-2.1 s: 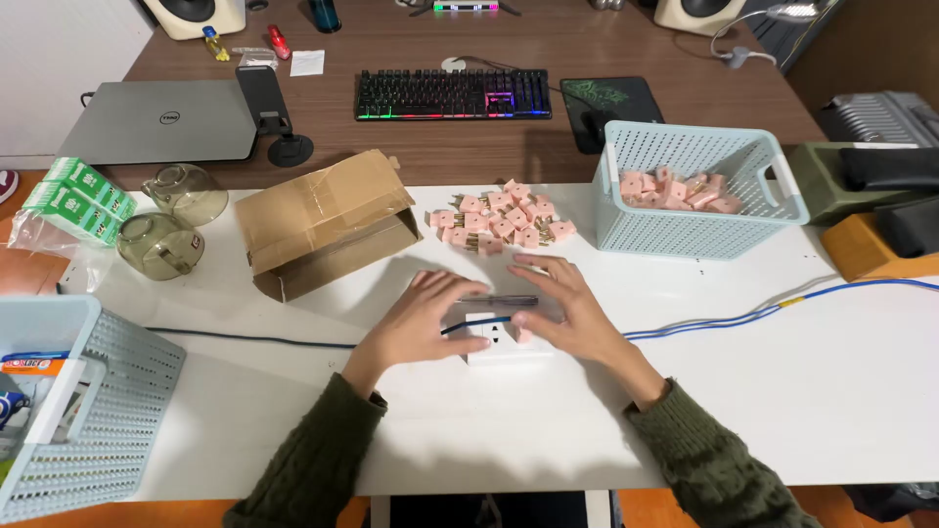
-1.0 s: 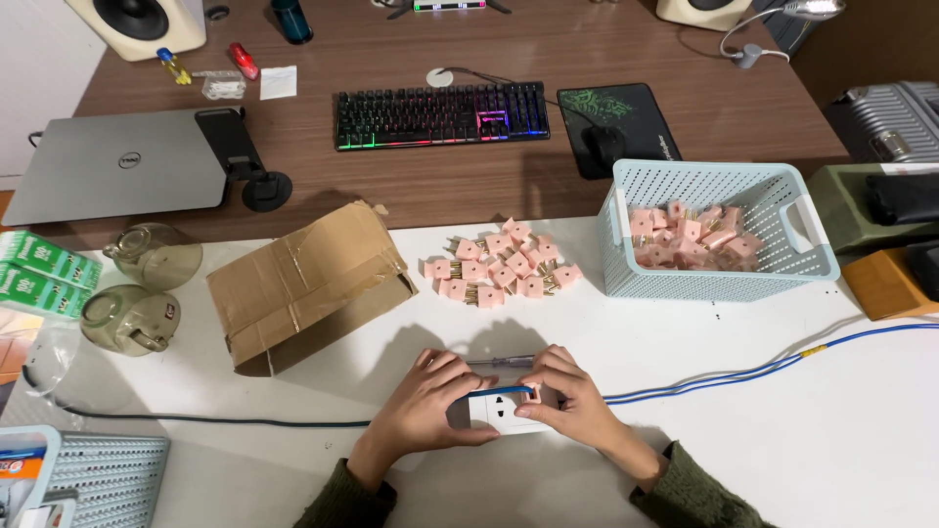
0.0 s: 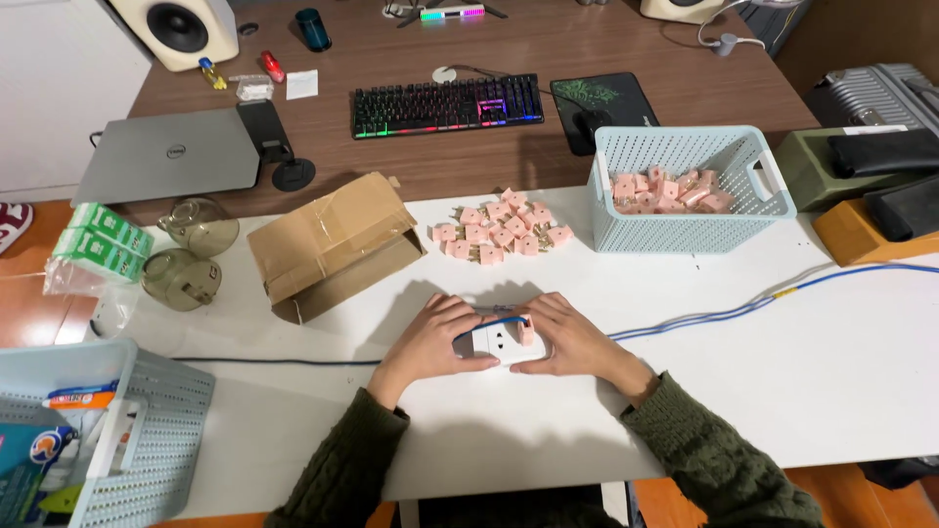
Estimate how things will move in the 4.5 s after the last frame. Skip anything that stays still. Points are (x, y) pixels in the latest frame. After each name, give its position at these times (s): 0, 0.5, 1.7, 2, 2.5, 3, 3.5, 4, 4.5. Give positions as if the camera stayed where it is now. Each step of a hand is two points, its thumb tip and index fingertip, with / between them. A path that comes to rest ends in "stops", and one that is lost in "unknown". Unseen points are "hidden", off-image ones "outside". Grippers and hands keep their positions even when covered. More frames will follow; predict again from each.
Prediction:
white socket box with blue wires: (511, 342) (508, 346) (508, 342) (507, 342) (510, 336) (557, 272) stops
pink plug on blue cable: (525, 329) (524, 332) (522, 332) (521, 330) (508, 315) (494, 301) (499, 300) (509, 302) (510, 303)
clear purple tester screwdriver: (499, 308) (499, 308) (499, 308) (499, 308) (499, 308) (499, 308) (499, 308) (526, 292) (557, 273)
left hand: (497, 363)/(489, 325) (497, 356)/(489, 326) (487, 335)/(486, 325) (485, 333)/(483, 323) (473, 324)/(471, 313) (457, 310)/(456, 302) (464, 308)/(459, 301) (473, 309)/(473, 299) (467, 311)/(472, 307)
right hand: (512, 369)/(512, 326) (510, 372)/(511, 326) (511, 369)/(508, 313) (513, 369)/(508, 308) (516, 364)/(513, 298) (559, 298)/(576, 247) (554, 292)/(562, 251) (501, 320)/(511, 301) (567, 284)/(561, 278)

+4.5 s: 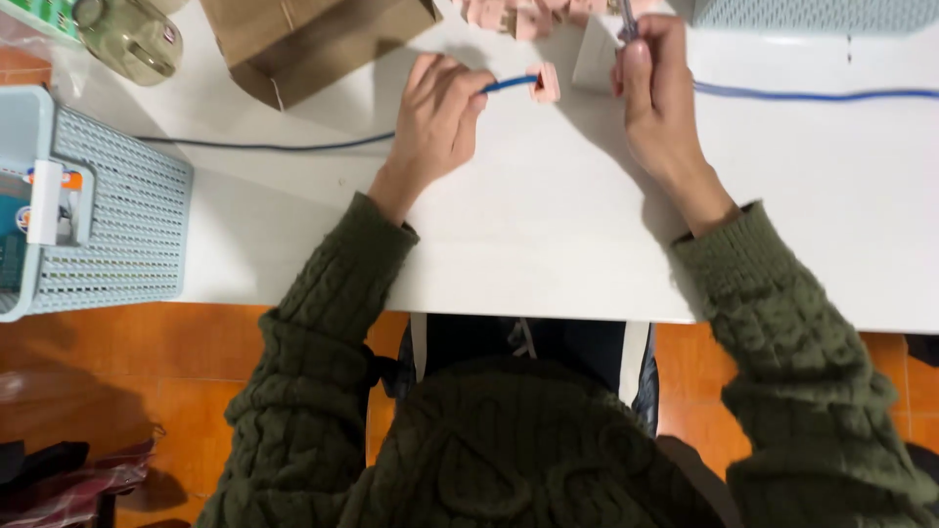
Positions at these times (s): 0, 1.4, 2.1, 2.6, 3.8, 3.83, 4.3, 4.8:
pink plug on blue cable: (544, 82) (551, 112) (532, 116) (527, 115) (529, 143) (528, 143) (529, 144) (530, 151)
clear purple tester screwdriver: (628, 21) (581, 80) (565, 43) outside (528, 7) (525, 6) (508, 31) (500, 62)
left hand: (481, 90)/(489, 87) (548, 132)/(561, 90) (536, 133)/(545, 83) (539, 134)/(543, 95) (522, 160)/(522, 125) (522, 160)/(522, 125) (525, 161)/(521, 128) (536, 167)/(527, 150)
right hand: (639, 47)/(630, 45) (546, 123)/(570, 115) (595, 80)/(567, 59) (613, 18)/(629, 4) (569, 101)/(572, 43) (569, 101)/(570, 43) (560, 112)/(547, 63) (555, 112)/(533, 83)

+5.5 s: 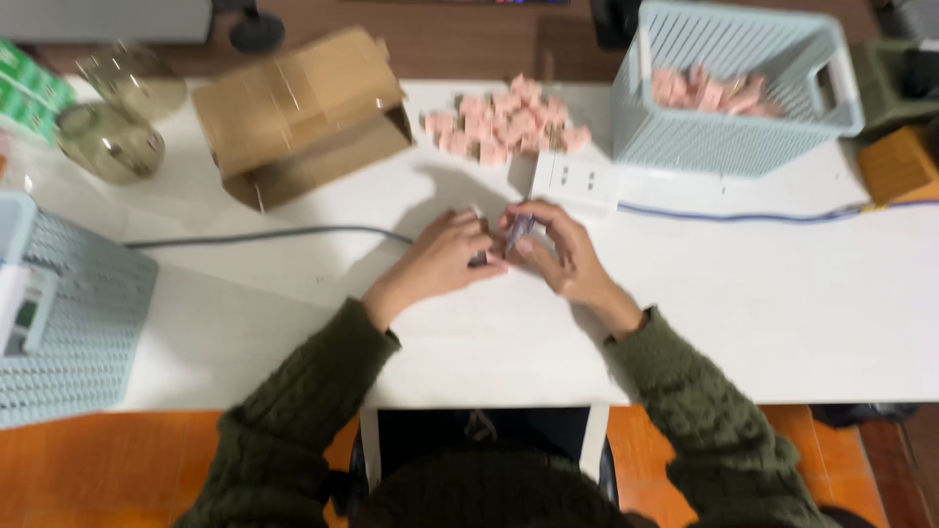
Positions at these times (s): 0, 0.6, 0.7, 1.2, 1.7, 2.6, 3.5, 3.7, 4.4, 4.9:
clear purple tester screwdriver: (518, 232) (514, 235) (513, 231) (518, 240) (521, 237) (519, 239) (515, 241) (515, 242) (509, 236) (570, 211)
left hand: (505, 273)/(489, 257) (505, 272)/(493, 254) (512, 278)/(499, 256) (506, 274)/(486, 261) (507, 275)/(487, 264) (510, 283)/(487, 262) (510, 278)/(491, 260) (509, 279)/(485, 261) (506, 273)/(492, 263) (495, 243)/(509, 220)
right hand: (513, 241)/(508, 207) (497, 251)/(503, 217) (496, 245)/(500, 211) (516, 239)/(503, 216) (507, 250)/(502, 215) (524, 236)/(508, 209) (508, 248)/(504, 219) (513, 239)/(501, 209) (500, 248)/(498, 208) (534, 206)/(550, 160)

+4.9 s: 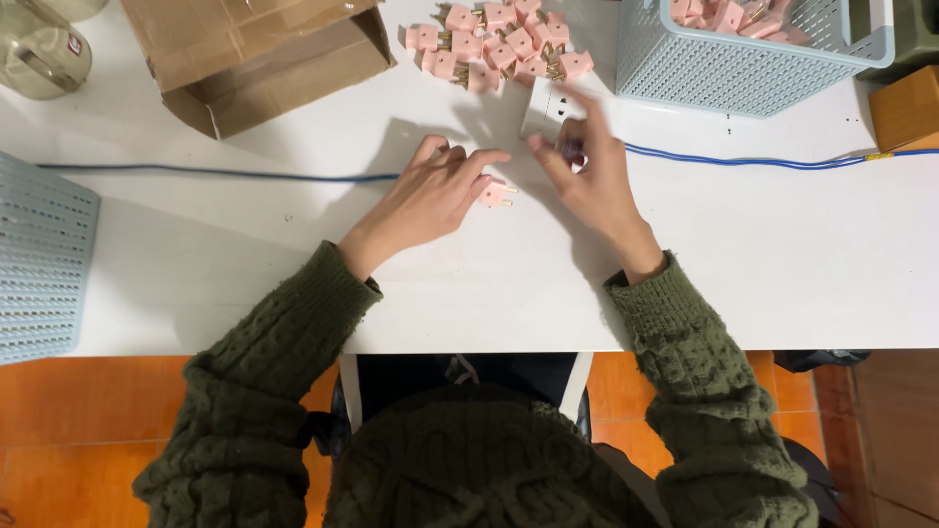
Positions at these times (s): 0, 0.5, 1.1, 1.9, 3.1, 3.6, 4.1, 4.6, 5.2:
pink plug on blue cable: (496, 194) (451, 135) (472, 157) (493, 194) (493, 204) (493, 208) stops
clear purple tester screwdriver: (571, 148) (529, 217) (541, 169) (522, 209) (528, 189) (543, 168) (544, 168) (544, 165) (541, 143)
pink plug cover: hidden hidden hidden hidden (499, 185) (525, 172) (528, 171) stops
left hand: (486, 183)/(503, 157) (423, 114)/(442, 106) (458, 142)/(472, 125) (481, 200)/(487, 177) (479, 220)/(482, 182) (493, 224)/(482, 201) (495, 225)/(480, 201) (497, 223)/(499, 190) (500, 223)/(497, 202)
right hand: (531, 141)/(553, 87) (534, 218)/(491, 205) (499, 182)/(504, 133) (495, 214)/(494, 187) (502, 198)/(501, 183) (533, 177)/(526, 160) (533, 174)/(525, 161) (535, 173)/(524, 155) (536, 153)/(527, 127)

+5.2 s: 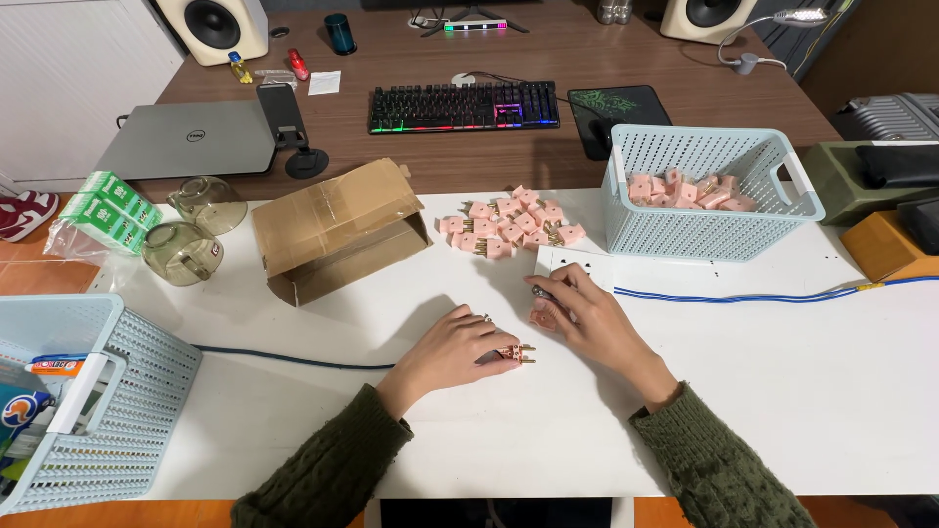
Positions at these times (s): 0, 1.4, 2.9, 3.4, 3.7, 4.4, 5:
clear purple tester screwdriver: (544, 295) (571, 285) (547, 310) (544, 310) (544, 312) (536, 316) (536, 316)
right hand: (541, 303)/(532, 284) (570, 289)/(570, 262) (540, 317)/(544, 289) (545, 315)/(544, 282) (552, 313)/(542, 281) (539, 319)/(534, 286) (539, 321)/(533, 288)

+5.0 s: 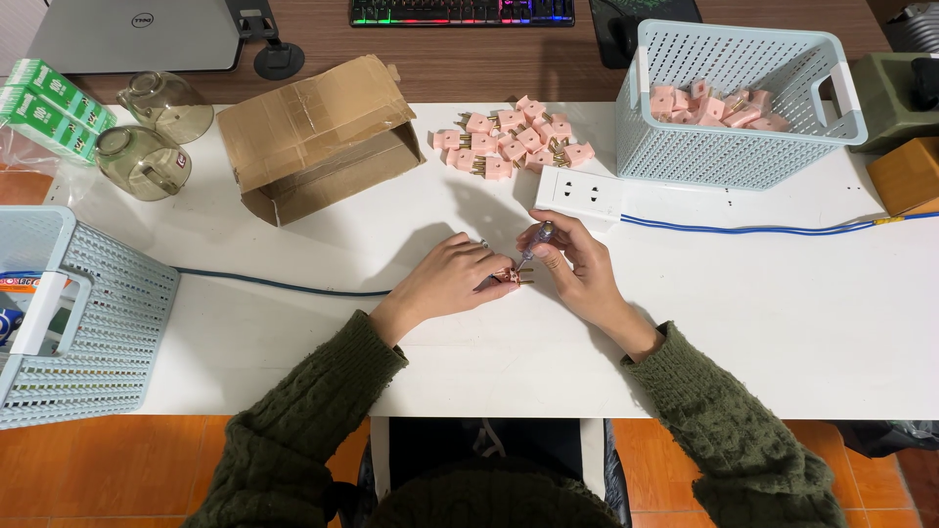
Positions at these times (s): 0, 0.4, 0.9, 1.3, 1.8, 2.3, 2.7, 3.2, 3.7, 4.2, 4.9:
clear purple tester screwdriver: (536, 242) (535, 242) (534, 243) (534, 244) (534, 244) (533, 244) (532, 247) (535, 241) (542, 237) (556, 226) (548, 229)
left hand: (514, 286)/(509, 269) (513, 286)/(508, 269) (514, 287)/(506, 269) (514, 287)/(505, 270) (514, 288)/(504, 270) (514, 287)/(505, 267) (513, 288)/(504, 269) (515, 286)/(509, 267) (512, 281)/(508, 263) (465, 250)/(468, 232) (500, 290)/(491, 277)
right hand: (538, 247)/(533, 211) (536, 249)/(532, 213) (534, 250)/(531, 215) (532, 251)/(529, 216) (530, 254)/(528, 217) (530, 254)/(528, 216) (523, 255)/(523, 221) (538, 243)/(537, 210) (548, 239)/(547, 204) (562, 228)/(568, 194) (548, 232)/(560, 196)

